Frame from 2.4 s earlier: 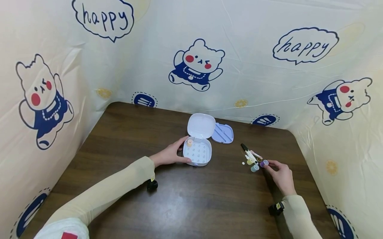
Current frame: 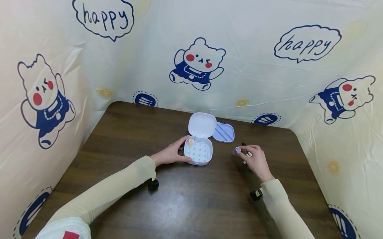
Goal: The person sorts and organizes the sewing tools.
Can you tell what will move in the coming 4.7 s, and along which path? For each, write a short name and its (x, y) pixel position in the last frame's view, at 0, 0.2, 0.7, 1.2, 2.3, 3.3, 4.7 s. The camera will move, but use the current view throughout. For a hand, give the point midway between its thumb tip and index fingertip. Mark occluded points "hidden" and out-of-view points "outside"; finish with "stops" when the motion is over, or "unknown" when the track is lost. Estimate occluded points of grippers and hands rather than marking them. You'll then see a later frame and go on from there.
purple thread spool: (237, 151) (231, 149) (224, 146) (215, 144) (198, 142) stops
right hand: (232, 151) (227, 150) (220, 147) (210, 145) (193, 143) (191, 143) (195, 142)

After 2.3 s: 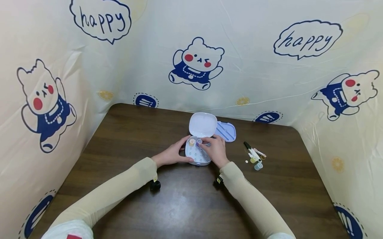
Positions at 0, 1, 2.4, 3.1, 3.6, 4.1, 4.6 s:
right hand: (194, 143) (192, 143) (196, 143) (207, 144) (219, 147) (230, 152) (243, 156)

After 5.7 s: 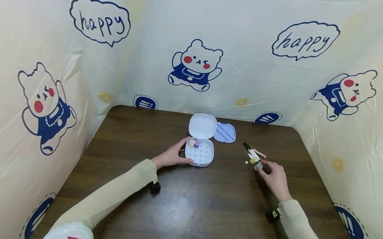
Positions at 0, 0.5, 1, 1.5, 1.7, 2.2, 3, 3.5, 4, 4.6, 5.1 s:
pale teal thread spool: (259, 167) (258, 167) (258, 167) (258, 165) (257, 165) (254, 163) (242, 157) (232, 152) (223, 149) (214, 144) (206, 144)
right hand: (254, 165) (255, 166) (255, 167) (255, 167) (254, 166) (251, 164) (238, 158) (228, 153) (219, 149) (210, 145) (202, 145)

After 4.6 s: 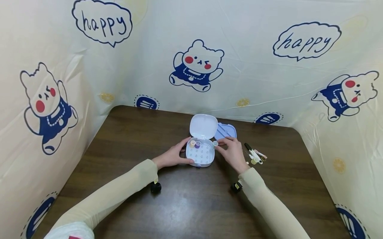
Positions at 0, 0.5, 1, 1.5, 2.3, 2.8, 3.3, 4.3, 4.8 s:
pale teal thread spool: (215, 144) (207, 144) (204, 144) stops
right hand: (210, 145) (203, 145) (200, 146) (199, 146) (198, 146) (200, 146) (205, 145) (225, 150) (238, 154)

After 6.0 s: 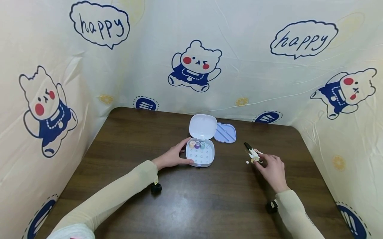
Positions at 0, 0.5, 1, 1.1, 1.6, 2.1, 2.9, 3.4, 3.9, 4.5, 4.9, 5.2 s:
yellow thread spool: (254, 160) (254, 160) (254, 159) (253, 159) (250, 158) (240, 155) (228, 151) (220, 147) (215, 144) (211, 144) (210, 145) (208, 145)
right hand: (252, 159) (251, 161) (251, 161) (251, 160) (247, 159) (237, 156) (224, 152) (216, 148) (211, 145) (206, 145) stops

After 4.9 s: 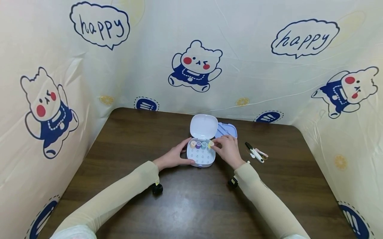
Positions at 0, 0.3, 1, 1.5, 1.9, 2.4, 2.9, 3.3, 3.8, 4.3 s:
right hand: (206, 146) (204, 145) (203, 145) (203, 145) (204, 145) (208, 144) (216, 145) (225, 146) (238, 148) (251, 153)

